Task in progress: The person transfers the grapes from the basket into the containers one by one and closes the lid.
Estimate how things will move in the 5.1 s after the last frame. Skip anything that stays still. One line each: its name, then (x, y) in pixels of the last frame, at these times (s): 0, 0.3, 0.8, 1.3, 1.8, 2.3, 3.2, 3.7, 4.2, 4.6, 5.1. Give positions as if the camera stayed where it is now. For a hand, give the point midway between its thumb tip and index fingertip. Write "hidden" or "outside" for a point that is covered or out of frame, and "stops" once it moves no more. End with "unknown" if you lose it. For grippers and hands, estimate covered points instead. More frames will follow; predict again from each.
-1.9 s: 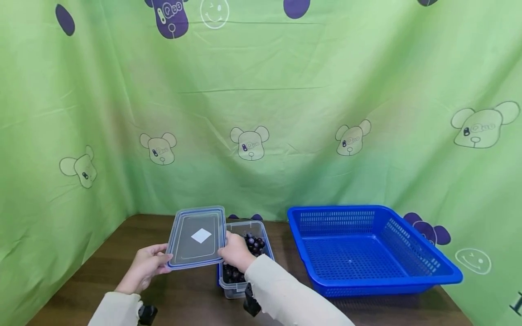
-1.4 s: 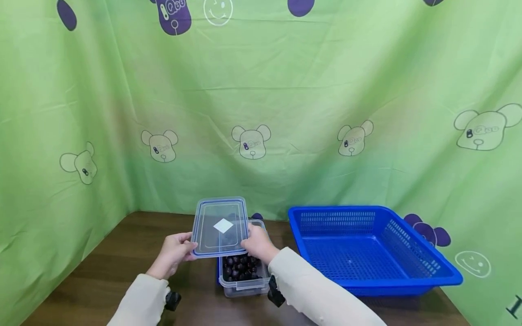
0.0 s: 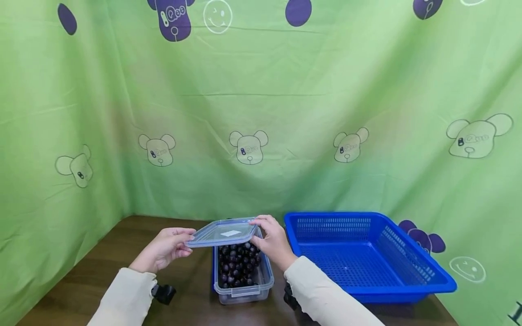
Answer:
clear plastic lid with diamond label: (225, 233) (228, 229) (234, 221) (234, 215) (232, 213) (236, 218) (240, 221) (240, 235) (242, 242) (239, 245) (240, 248)
left hand: (210, 235) (212, 233) (221, 231) (224, 221) (224, 214) (223, 221) (227, 216) (228, 227) (230, 234) (228, 236) (229, 241)
right hand: (264, 230) (266, 224) (273, 214) (277, 211) (277, 221) (282, 225) (281, 220) (278, 230) (278, 235) (275, 238) (274, 241)

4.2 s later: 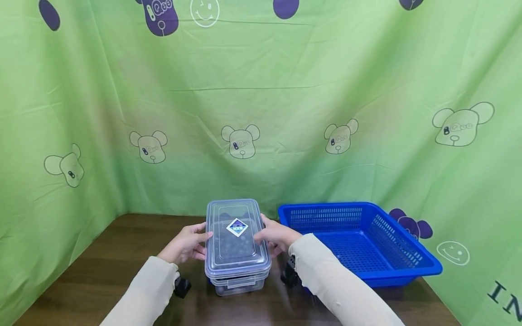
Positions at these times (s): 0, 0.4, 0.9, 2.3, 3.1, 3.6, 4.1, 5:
clear plastic lid with diamond label: (237, 235) (233, 238) (235, 241) (238, 243) (237, 246) stops
left hand: (225, 229) (223, 230) (224, 235) (228, 242) (227, 245) stops
right hand: (271, 227) (269, 230) (268, 234) (271, 244) (271, 247) (271, 249) stops

